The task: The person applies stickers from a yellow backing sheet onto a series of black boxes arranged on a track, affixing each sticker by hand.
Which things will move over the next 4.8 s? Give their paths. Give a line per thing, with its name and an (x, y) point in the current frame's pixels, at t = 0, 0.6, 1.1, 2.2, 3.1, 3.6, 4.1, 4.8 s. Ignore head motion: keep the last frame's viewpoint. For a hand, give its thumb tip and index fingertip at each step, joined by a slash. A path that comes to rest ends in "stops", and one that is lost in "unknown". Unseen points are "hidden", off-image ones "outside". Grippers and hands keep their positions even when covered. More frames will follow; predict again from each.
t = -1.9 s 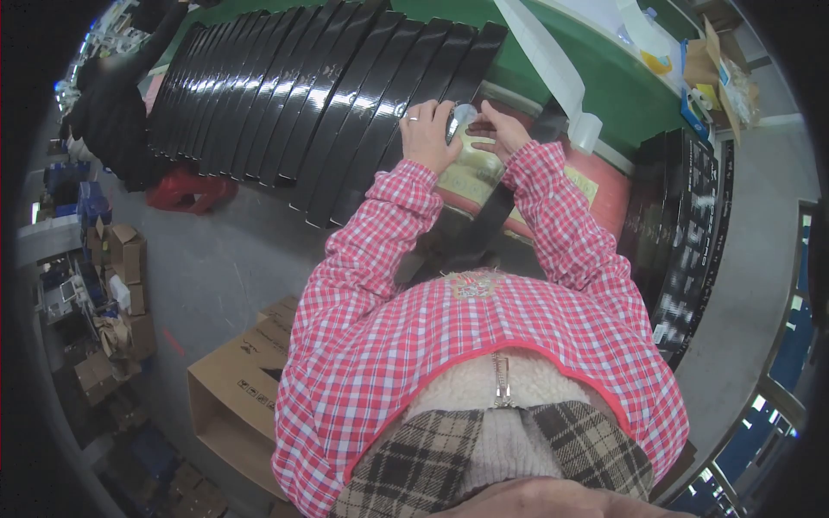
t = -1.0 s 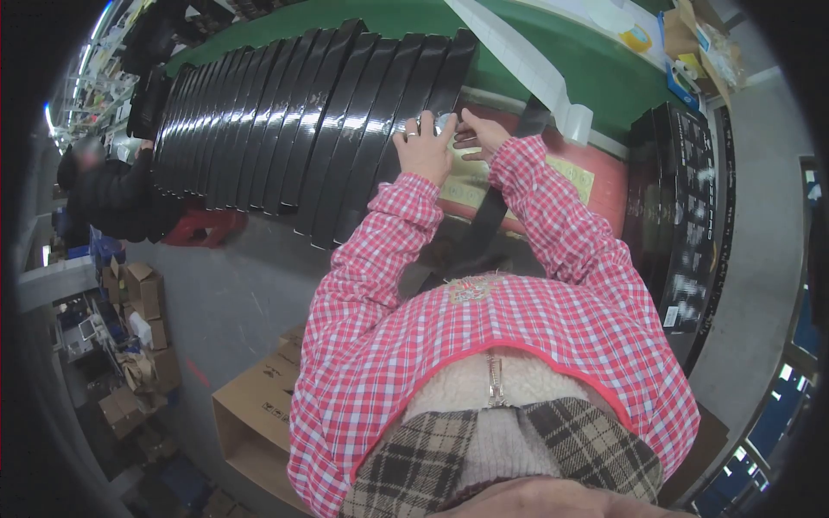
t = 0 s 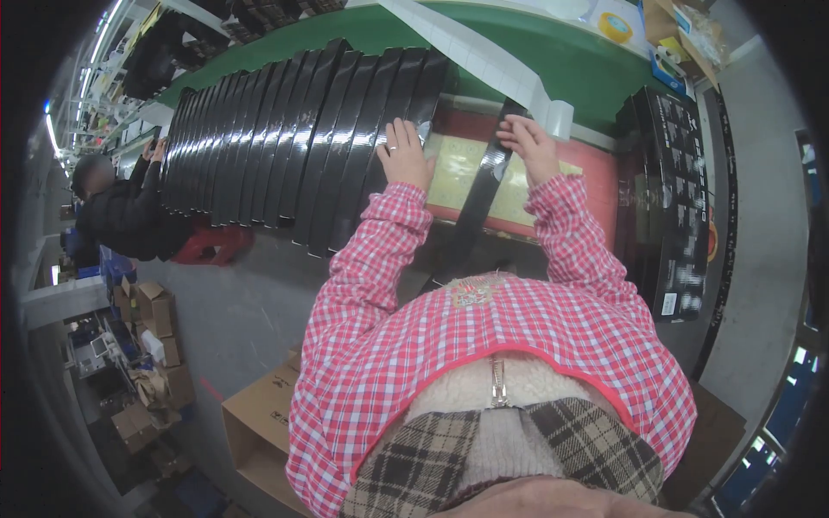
long glossy black box: (417, 136) (434, 146) (462, 173) stops
long glossy black box: (396, 117) (396, 117) (396, 117) (396, 117) (396, 117) (396, 117) (396, 117) (388, 143)
round clear sticker: (431, 134) (437, 137) hidden (473, 150) stops
round clear sticker: hidden hidden hidden hidden (570, 205) (573, 204) (581, 169) (404, 140)
left hand: (435, 155)/(411, 125) (446, 170)/(428, 128) (473, 185)/(473, 153) (493, 161)/(477, 135) (559, 206)/(567, 203) (555, 204)/(564, 203) (535, 165)/(552, 143) (404, 159)/(388, 140)
right hand: (512, 123)/(505, 119) (577, 218)/(577, 209) (574, 217)/(575, 207) (575, 210)/(572, 202) (575, 217)/(571, 212) (575, 210)/(573, 210) (589, 176)/(590, 172) (412, 135)/(413, 139)

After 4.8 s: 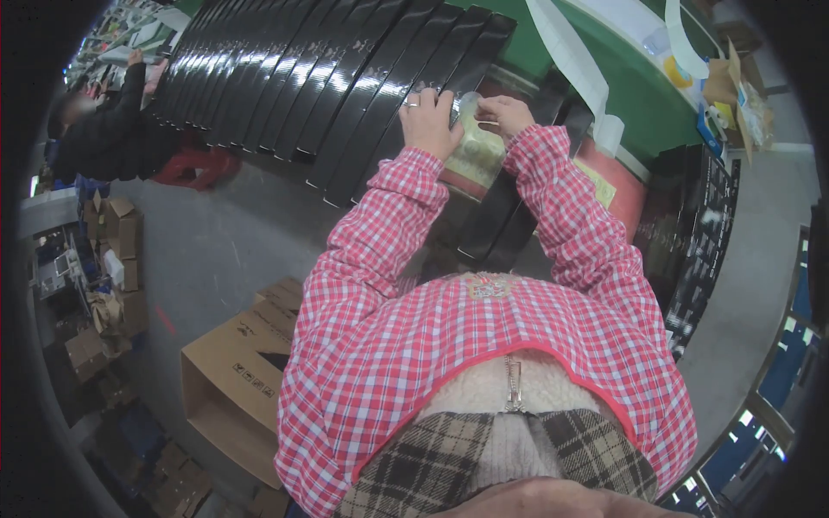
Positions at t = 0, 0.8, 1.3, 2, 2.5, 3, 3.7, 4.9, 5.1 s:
long glossy black box: (521, 223) (521, 223) (521, 223) (521, 223) (521, 223) (521, 223) (521, 223) (572, 180) (576, 185)
long glossy black box: (497, 207) (497, 207) (497, 207) (497, 207) (497, 207) (497, 207) (497, 207) (554, 158) (558, 168)
long glossy black box: (443, 101) (445, 101) (448, 103) (462, 99) (466, 101) (496, 115) (559, 157) (557, 144) (556, 153)
yellow sticker sheet: (482, 155) (482, 155) (482, 155) (482, 155) (482, 155) (482, 155) (572, 190) (590, 194) (596, 196)
left hand: (461, 124)/(449, 98) (461, 126)/(460, 98) (464, 137)/(461, 110) (478, 133)/(473, 96) (475, 139)/(460, 132) (459, 146)/(461, 115) (528, 168)/(500, 131) (545, 197)/(529, 137) (546, 200)/(525, 139)
right hand: (479, 101)/(477, 106) (470, 98)/(472, 104) (475, 97)/(475, 106) (493, 87)/(495, 100) (614, 172)/(605, 164) (612, 240)/(611, 235) (593, 222)/(596, 225) (602, 220)/(602, 216) (605, 216)/(606, 213)

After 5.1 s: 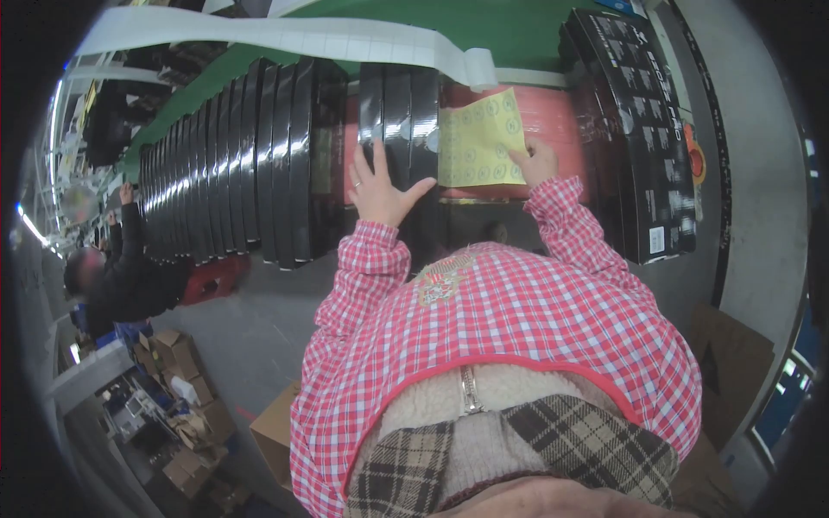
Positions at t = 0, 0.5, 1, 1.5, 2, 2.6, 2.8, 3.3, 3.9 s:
long glossy black box: (424, 153) (411, 161) (410, 158) (427, 162) (435, 159) (422, 160) (413, 160) (424, 130) (424, 130)
long glossy black box: (370, 145) (363, 155) (361, 154) (369, 166) (379, 162) (364, 161) (359, 157) (372, 141) (372, 141)
yellow sticker sheet: (474, 142) (447, 156) (446, 149) (475, 151) (473, 148) (533, 109) (603, 87) (641, 137) (655, 152)
left hand: (427, 179)/(375, 141) (424, 189)/(372, 144) (416, 193)/(361, 147) (373, 250)/(388, 253) (401, 259)/(392, 239) (369, 254)/(379, 243) (383, 264)/(389, 264) (296, 264)/(308, 270) (643, 150)/(642, 145)
right hand: (509, 152)/(514, 147) (484, 154)/(486, 153) (492, 143)/(493, 143) (533, 156)/(537, 154) (528, 153)/(534, 150) (649, 125)/(653, 132) (707, 151)/(710, 151) (704, 202)/(706, 201) (658, 133)/(657, 124)

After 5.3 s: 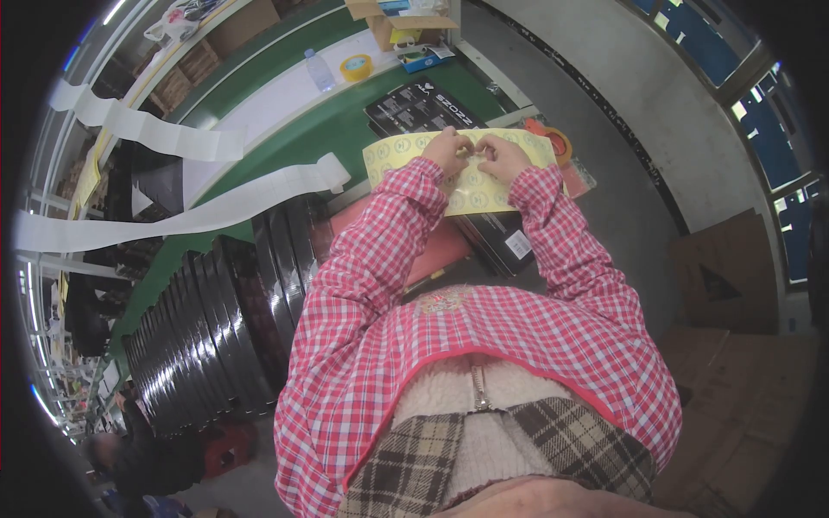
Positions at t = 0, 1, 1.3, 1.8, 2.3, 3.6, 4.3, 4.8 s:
long glossy black box: (303, 246) (303, 246) (303, 246) (318, 281) (364, 245) (354, 239) stops
long glossy black box: (285, 263) (285, 263) (285, 263) (307, 287) (353, 254) (340, 254) stops
long glossy black box: (268, 275) (268, 275) (271, 299) (289, 295) (336, 269) (316, 264) stops
long glossy black box: (233, 324) (233, 324) (233, 324) (233, 324) (233, 324) (264, 308) stops
round clear sticker: (474, 152) (453, 141) (312, 255) hidden hidden (275, 305) stops
left hand: (465, 161)/(471, 154) (413, 174)/(406, 148) (274, 288)/(249, 282) (271, 287)/(301, 286) (313, 262)/(330, 257) (281, 330)/(258, 314) (284, 327)/(260, 307) (284, 327)/(270, 307)
right hand: (481, 166)/(478, 157) (459, 147)/(459, 145) (328, 244)/(326, 243) (318, 300)/(325, 261) (363, 268)/(363, 224) (275, 300)/(280, 304) stops

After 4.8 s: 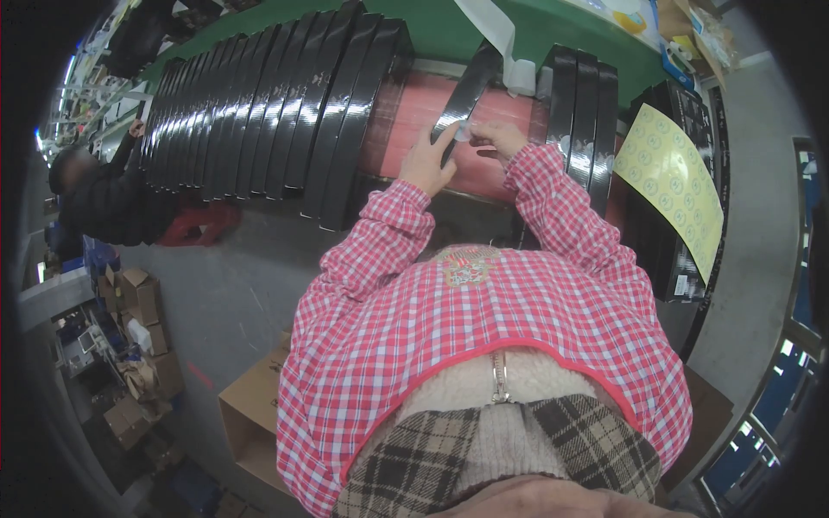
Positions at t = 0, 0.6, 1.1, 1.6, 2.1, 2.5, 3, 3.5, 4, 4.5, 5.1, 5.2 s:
long glossy black box: (453, 122) (458, 118) (472, 111) (469, 104) (532, 124) (532, 133) (551, 102) stops
long white backing paper strip: (490, 22) (490, 22) (490, 22) (490, 22) (490, 22) (490, 22) outside outside outside stops
round clear sticker: (462, 132) (464, 134) (471, 130) (502, 130) (531, 131) hidden hidden hidden hidden hidden hidden hidden
left hand: (455, 162)/(455, 129) (456, 163)/(459, 126) (475, 135)/(462, 109) (463, 134)/(453, 100) (533, 137)/(522, 101) (538, 120)/(515, 92) (518, 5)/(521, 25) outside (681, 181)/(688, 182) (693, 173)/(692, 172) (691, 174)/(688, 177) (691, 177)/(690, 180)
right hand: (468, 125)/(467, 132) (469, 125)/(471, 133) (472, 111)/(465, 133) (499, 111)/(495, 122) (608, 157)/(601, 157) (607, 161)/(598, 163) (643, 204)/(635, 203) (687, 242)/(686, 234) (700, 201)/(700, 195) (698, 193)/(697, 185) (695, 196)/(695, 193) (696, 197)/(698, 193)

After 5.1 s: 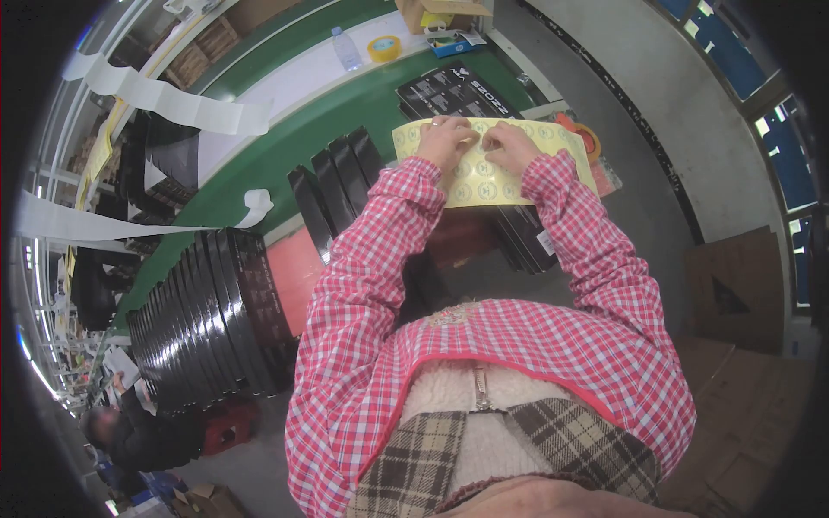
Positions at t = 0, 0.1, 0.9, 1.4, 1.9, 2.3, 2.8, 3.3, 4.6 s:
long glossy black box: (237, 311) (237, 311) (237, 311) (237, 311) (237, 311) (237, 311) (234, 312) (244, 303) (257, 293)
round clear sticker: (478, 145) (478, 145) (479, 141) (484, 140) (497, 132) (390, 198) (261, 296) (273, 288) (272, 291)
left hand: (471, 140)/(475, 143) (474, 141)/(478, 144) (475, 141)/(479, 144) (475, 142)/(480, 145) (463, 136)/(479, 130) (339, 189)/(335, 176) (257, 316)/(232, 311) (265, 316)/(245, 308) (281, 308)/(262, 292)
right hand: (487, 153)/(487, 150) (489, 153)/(488, 148) (486, 150)/(485, 145) (488, 143)/(491, 143) (502, 135)/(502, 137) (396, 183)/(397, 183) (259, 289)/(264, 290) (268, 282)/(276, 282) (271, 288)/(279, 287)

